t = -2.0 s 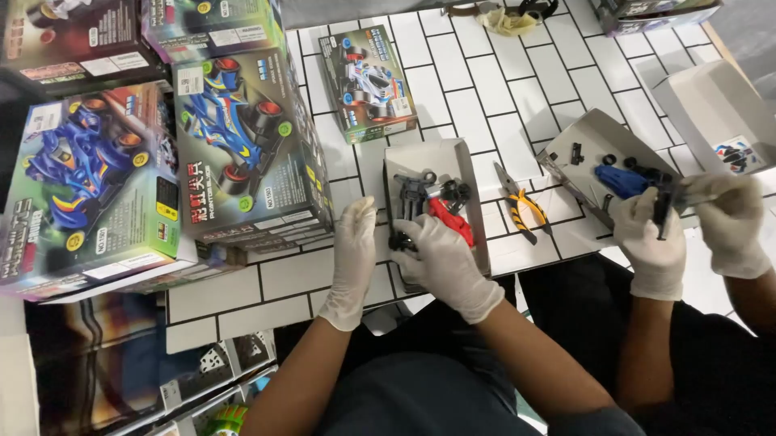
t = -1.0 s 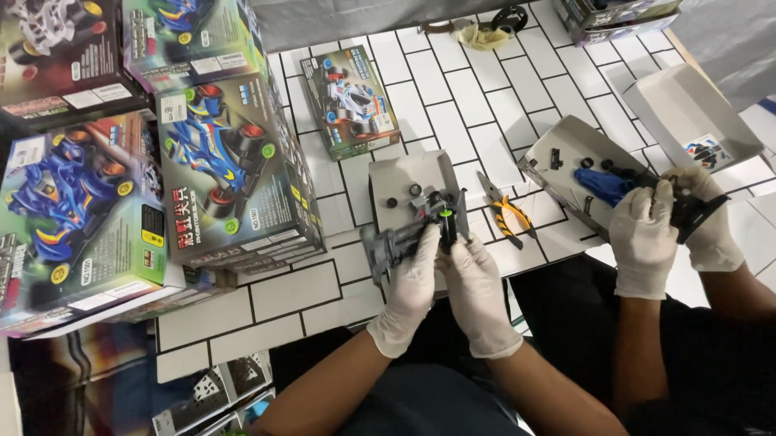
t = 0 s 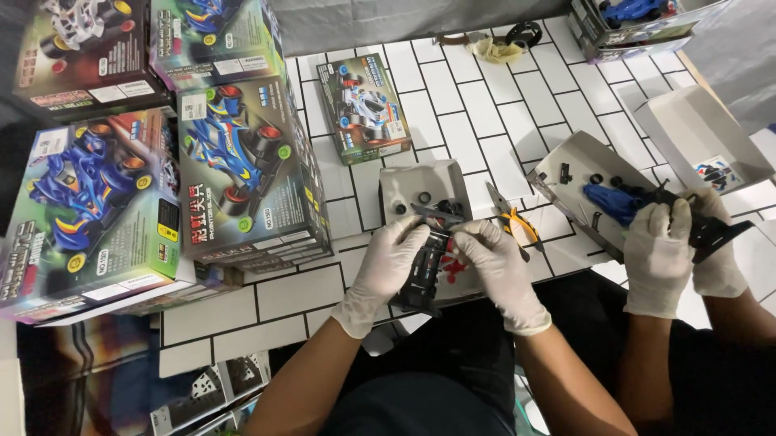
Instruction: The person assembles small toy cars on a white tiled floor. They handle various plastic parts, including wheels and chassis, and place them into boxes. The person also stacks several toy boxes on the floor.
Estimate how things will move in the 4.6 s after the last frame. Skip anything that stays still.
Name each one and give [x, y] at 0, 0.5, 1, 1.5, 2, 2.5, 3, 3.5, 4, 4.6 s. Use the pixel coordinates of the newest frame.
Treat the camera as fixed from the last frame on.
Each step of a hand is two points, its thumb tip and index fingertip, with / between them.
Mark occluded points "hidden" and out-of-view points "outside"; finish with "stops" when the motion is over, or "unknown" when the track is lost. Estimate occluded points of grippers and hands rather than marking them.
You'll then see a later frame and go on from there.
black toy car chassis: [427, 260] [403, 237] [425, 233] [430, 243] [414, 241] [404, 243] [399, 237] [396, 244] [405, 221] [405, 221]
thin metal axle: hidden [465, 223] [458, 237] [462, 236] [421, 234] [420, 229] [416, 232] [440, 220] [429, 218] hidden
left hand: [428, 227]/[428, 217] [400, 210]/[394, 204] [422, 210]/[408, 209] [427, 212]/[420, 202] [423, 210]/[418, 205] [416, 205]/[412, 196] [412, 208]/[406, 197] [401, 216]/[377, 184] [420, 228]/[430, 238] [428, 268]/[439, 257]
right hand: [452, 237]/[452, 238] [484, 227]/[472, 226] [470, 245]/[462, 240] [461, 253]/[461, 222] [418, 221]/[420, 215] [414, 217]/[417, 211] [413, 221]/[417, 218] [447, 219]/[440, 229] [443, 226]/[470, 187] [434, 270]/[435, 291]

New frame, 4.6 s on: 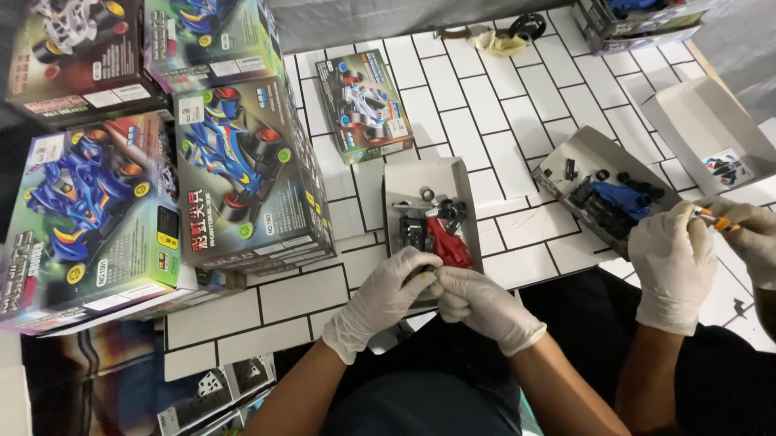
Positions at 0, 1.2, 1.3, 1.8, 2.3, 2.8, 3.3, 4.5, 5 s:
small black wheel: hidden [435, 249] [439, 255] [442, 232] [445, 211] [436, 200] hidden [453, 184] hidden
left hand: [433, 271]/[444, 259] [432, 249]/[439, 236] [440, 253]/[445, 237] [454, 245]/[463, 236] [441, 201]/[463, 207] [431, 185]/[450, 196] [427, 172]/[446, 180] [417, 178]/[410, 169] [407, 211]/[392, 200]
right hand: [440, 273]/[441, 294] [444, 260]/[441, 247] [434, 272]/[437, 236] [437, 257]/[442, 237] [445, 219]/[446, 209] [439, 207]/[437, 195] [428, 195]/[432, 188] [452, 185]/[450, 173] [445, 228]/[440, 226]

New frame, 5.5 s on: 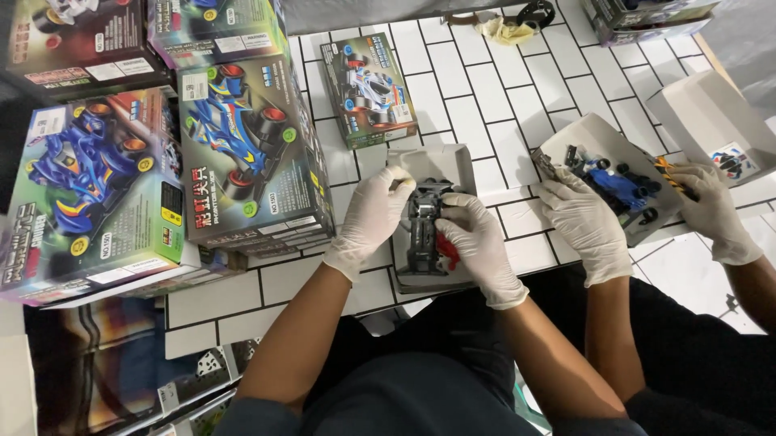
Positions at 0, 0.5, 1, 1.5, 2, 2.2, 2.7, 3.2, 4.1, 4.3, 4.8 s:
black toy car chassis: [423, 230] [426, 226] [418, 223] [419, 217] [420, 219] [414, 230] [414, 230] [401, 227] [408, 234] stops
left hand: [414, 184]/[411, 182] [430, 227]/[429, 214] [432, 229]/[429, 214] [426, 229]/[422, 215] [422, 227]/[419, 213] [421, 227]/[412, 215] [415, 232]/[408, 222] [417, 230]/[408, 207] [388, 241]/[382, 230] [402, 241]/[388, 225] [391, 210]/[387, 213]
right hand: [432, 225]/[441, 201] [452, 222]/[452, 206] [444, 224]/[446, 221] [442, 224]/[447, 224] [443, 215]/[442, 216] [458, 204]/[456, 204] [430, 224]/[430, 217] [450, 195]/[448, 195] [466, 254]/[471, 233] [476, 242]/[486, 227] [477, 218]/[486, 224]

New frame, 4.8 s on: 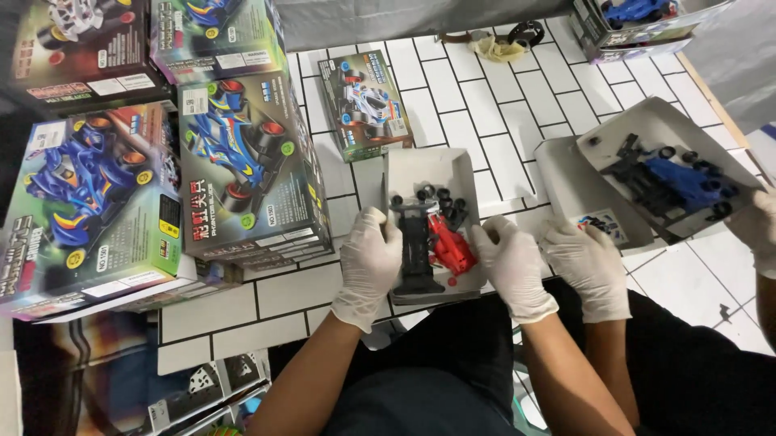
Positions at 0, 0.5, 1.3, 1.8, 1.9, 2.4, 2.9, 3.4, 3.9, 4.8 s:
cardboard box tray with red car parts: [434, 224] [421, 204] [416, 236] [451, 269] [403, 286] [441, 280] hidden hidden hidden hidden
white race car box (printed lid): [430, 304] [433, 287] [499, 172] [415, 209] [413, 215] [421, 216] [428, 223] [433, 223] [435, 223] [418, 230]
left hand: [388, 224]/[384, 227] [357, 207]/[358, 204] [394, 238]/[386, 226] [385, 247]/[388, 225] [373, 249]/[370, 231] [407, 295]/[385, 266] [408, 287]/[389, 283] [408, 288]/[388, 259] [410, 290]/[391, 270] [395, 271]/[385, 243]
right hand: [473, 231]/[481, 237] [468, 258]/[473, 248] [513, 217]/[544, 193] [358, 269]/[411, 245] [398, 268]/[418, 239] [470, 231]/[470, 226] [466, 259]/[478, 248] [459, 263]/[471, 256] [469, 263]/[474, 258] [463, 275]/[466, 244]

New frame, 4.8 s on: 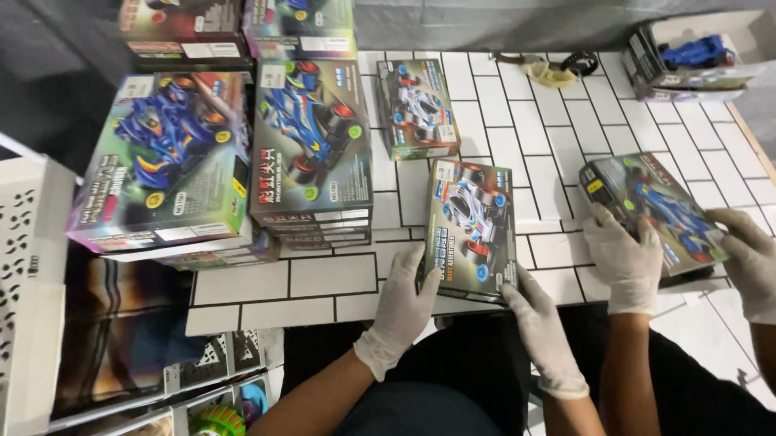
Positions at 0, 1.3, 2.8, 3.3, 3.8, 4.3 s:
white race car box (printed lid): [470, 230] [273, 117] stops
white race car box: [417, 105] [416, 105] [374, 108] [147, 106] [164, 127] [165, 122]
left hand: [436, 270]/[428, 242] [324, 267]/[323, 240] [320, 230]/[252, 165] [67, 208]/outside [148, 238]/[12, 191] [158, 246]/[46, 200]
right hand: [503, 284]/[506, 256] [423, 132]/[471, 113] [439, 247]/[451, 154] [179, 207]/[199, 93] [208, 212]/[190, 137] [222, 214]/[197, 139]

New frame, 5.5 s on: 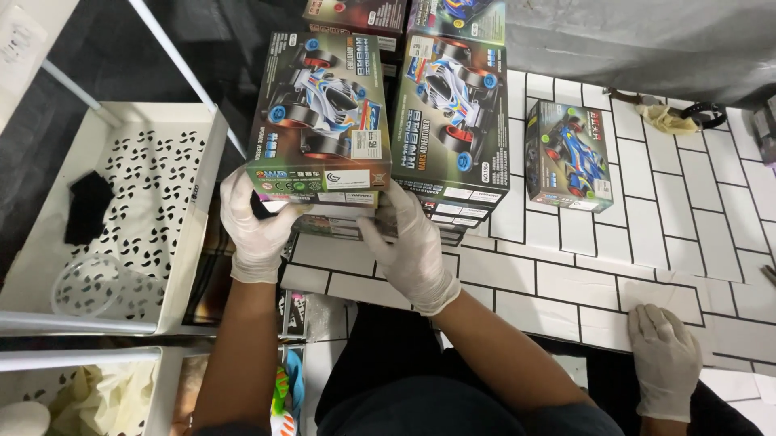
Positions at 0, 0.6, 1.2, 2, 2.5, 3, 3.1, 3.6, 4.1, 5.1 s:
blue race car box: [570, 155] [570, 155] [570, 155] [570, 155] [570, 155] [569, 153] [569, 152] [538, 201] [548, 210] [466, 86]
left hand: [308, 195]/[251, 167] [291, 197]/[249, 167] [292, 198]/[266, 188] [268, 212]/[263, 200] [261, 201]/[253, 174] [472, 309]/[493, 285] [506, 303]/[516, 282] [531, 247]/[496, 218] [520, 254]/[500, 221] [418, 161]/[396, 109]
right hand: [360, 220]/[380, 182] [373, 211]/[377, 170] [372, 216]/[374, 181] [272, 193]/[247, 166] [304, 238]/[287, 224] [560, 164]/[616, 167] [560, 162]/[623, 172] [533, 238]/[574, 231] [583, 253]/[591, 248] [499, 174]/[534, 125]

